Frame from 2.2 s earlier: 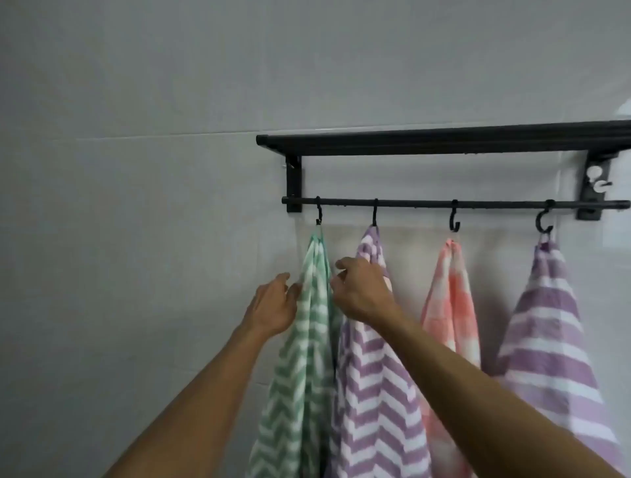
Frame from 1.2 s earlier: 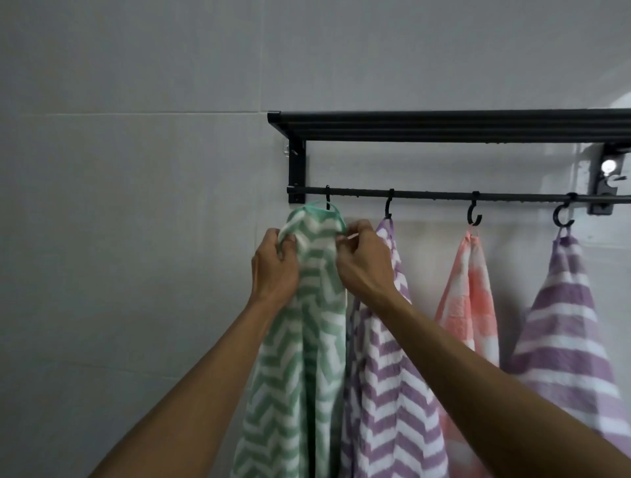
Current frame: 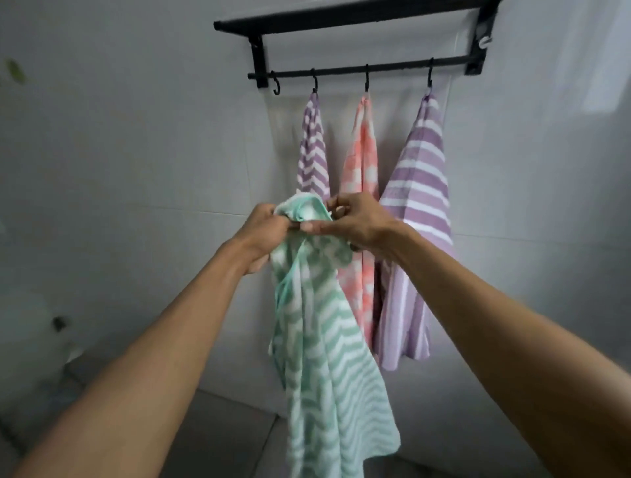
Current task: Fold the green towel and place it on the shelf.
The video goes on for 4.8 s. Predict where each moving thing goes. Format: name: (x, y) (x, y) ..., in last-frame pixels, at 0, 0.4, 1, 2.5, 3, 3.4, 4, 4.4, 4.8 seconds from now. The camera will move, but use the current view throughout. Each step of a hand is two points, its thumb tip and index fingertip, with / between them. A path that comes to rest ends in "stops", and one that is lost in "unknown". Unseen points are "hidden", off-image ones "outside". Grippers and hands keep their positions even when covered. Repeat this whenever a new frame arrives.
green and white chevron towel: (325, 350) (311, 319) (271, 309) (303, 280) (320, 283) (315, 285) (309, 280) (320, 284) (308, 311)
left hand: (299, 231)/(311, 225) (287, 204)/(291, 210) (233, 179)/(234, 189) (291, 197)/(294, 192) (302, 184)/(282, 191) (323, 211)/(320, 214) (315, 198)/(314, 204) (281, 232)/(271, 231) (324, 203)/(325, 203)
right hand: (304, 228)/(315, 221) (332, 222)/(324, 223) (285, 262)/(299, 257) (321, 187)/(324, 190) (324, 208)/(331, 202) (339, 184)/(328, 190) (322, 190)/(314, 202) (416, 161)/(405, 167) (310, 224)/(314, 202)

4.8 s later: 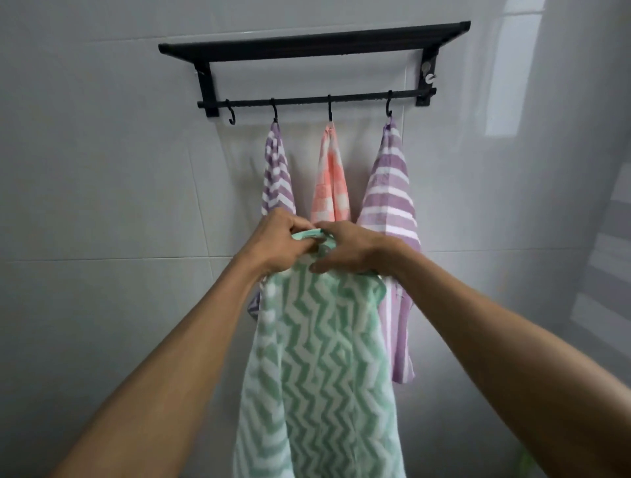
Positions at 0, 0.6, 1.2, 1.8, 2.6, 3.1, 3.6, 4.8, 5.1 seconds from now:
green and white chevron towel: (323, 370) (349, 357) (369, 329) (355, 335) (347, 351) (340, 354) (331, 347) (325, 331) (314, 334)
left hand: (322, 241)/(324, 241) (300, 250)/(301, 246) (296, 267)/(284, 269) (329, 233)/(331, 238) (316, 240)/(318, 232) (318, 248)/(312, 226) (284, 216)/(288, 197) (210, 210)/(215, 214) (200, 204)/(197, 205)
right hand: (312, 266)/(308, 240) (354, 244)/(358, 210) (414, 229)/(410, 232) (356, 250)/(340, 234) (334, 237)/(342, 241) (321, 240)/(336, 242) (319, 268)/(328, 271) (403, 211)/(411, 208) (401, 208)/(412, 206)

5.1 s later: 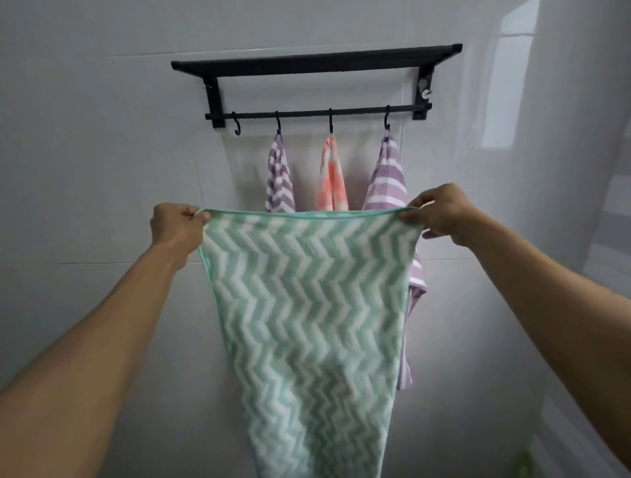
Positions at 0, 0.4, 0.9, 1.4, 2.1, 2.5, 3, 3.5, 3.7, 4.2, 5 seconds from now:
green and white chevron towel: (314, 335) (320, 327) (311, 336) (316, 334) (321, 343) (314, 334) (330, 373) (336, 367) (333, 384) (338, 385) (325, 385)
left hand: (207, 210)/(204, 211) (217, 204)/(211, 205) (216, 221)/(214, 224) (241, 265)/(244, 272) (245, 256)/(252, 264) (245, 245)/(242, 256) (250, 306)/(251, 318) (240, 266)/(250, 272) (250, 298)/(252, 309) (256, 292)/(261, 297) (241, 266)/(242, 270)
right hand: (397, 216)/(407, 215) (409, 200)/(420, 205) (384, 254)/(386, 254) (400, 210)/(398, 225) (390, 232)/(390, 247) (392, 253)/(385, 256) (397, 286)/(390, 295) (407, 269)/(391, 277) (405, 278)/(396, 287) (403, 284)/(394, 294) (408, 267)/(407, 275)

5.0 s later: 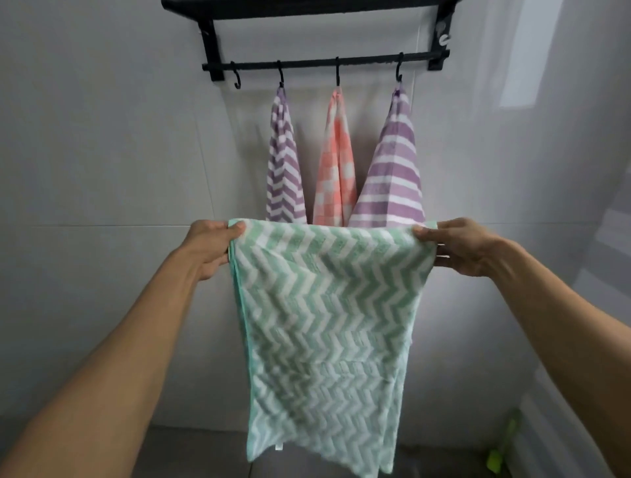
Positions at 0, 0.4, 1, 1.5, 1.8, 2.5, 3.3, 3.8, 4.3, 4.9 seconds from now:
green and white chevron towel: (327, 340) (324, 324) (321, 336) (320, 329) (320, 330) (313, 326) (317, 340) (313, 310) (325, 313) (318, 312)
left hand: (244, 225)/(245, 230) (231, 211)/(217, 208) (227, 216)/(221, 215) (242, 234)/(227, 224) (239, 261)/(222, 238) (232, 239)/(230, 251) (238, 278)/(241, 280) (228, 235)/(200, 227) (234, 238)/(211, 222) (237, 265)/(227, 253)
right hand: (414, 227)/(413, 236) (411, 205)/(412, 212) (408, 218)/(411, 197) (415, 232)/(405, 214) (407, 236)/(405, 223) (392, 229)/(394, 241) (390, 264)/(381, 268) (391, 240)/(390, 248) (398, 217)/(404, 213) (404, 256)/(402, 248)

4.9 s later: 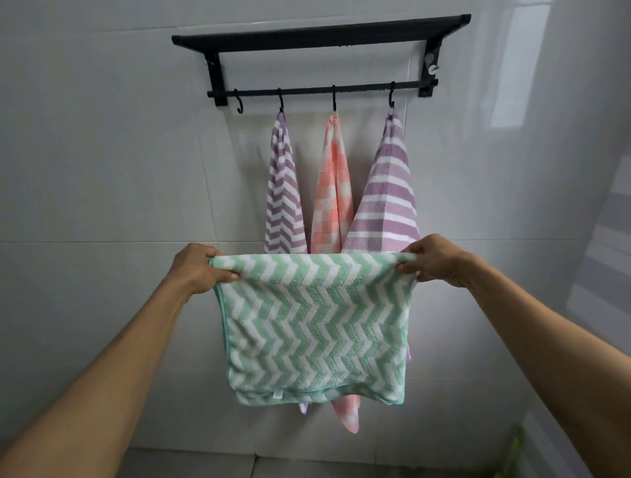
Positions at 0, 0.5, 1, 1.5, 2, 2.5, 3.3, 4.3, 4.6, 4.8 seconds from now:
green and white chevron towel: (315, 327) (317, 320) (322, 331) (314, 292) (307, 246) (305, 268) (310, 359) (282, 308) (268, 322) (254, 337)
left hand: (238, 282)/(228, 270) (238, 255)/(238, 274) (240, 280)/(245, 294) (236, 268)/(231, 245) (197, 218)/(203, 207) (191, 248)/(202, 249) (222, 328)/(225, 332) (214, 255)/(211, 275) (185, 273)/(195, 300) (186, 330)/(188, 330)
right hand: (398, 272)/(397, 264) (392, 266)/(381, 275) (390, 272)/(376, 290) (390, 261)/(385, 254) (400, 217)/(404, 204) (404, 230)/(404, 220) (401, 319)/(391, 317) (358, 292)/(352, 307) (331, 308)/(324, 317) (317, 332)/(315, 331)

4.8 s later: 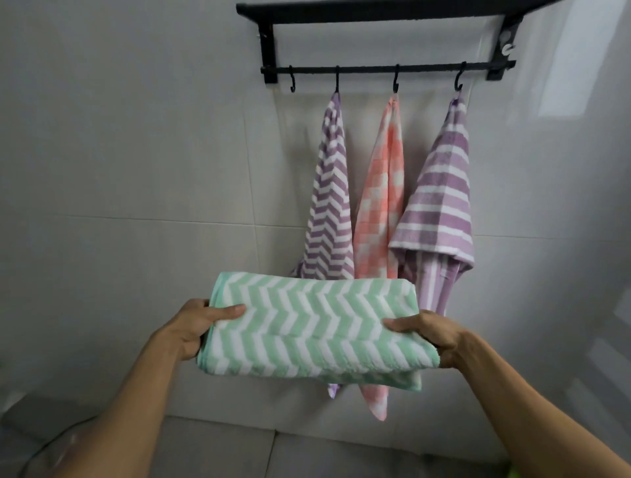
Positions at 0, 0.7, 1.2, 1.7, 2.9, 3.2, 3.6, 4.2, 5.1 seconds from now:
green and white chevron towel: (315, 328) (339, 294) (433, 253) (360, 43) outside outside outside outside outside
left hand: (251, 317)/(245, 316) (243, 256)/(232, 255) (306, 218)/(279, 183) outside outside outside outside outside outside
right hand: (384, 328)/(376, 325) (433, 332)/(429, 314) (610, 237)/outside (537, 40)/(518, 16) outside outside outside outside outside

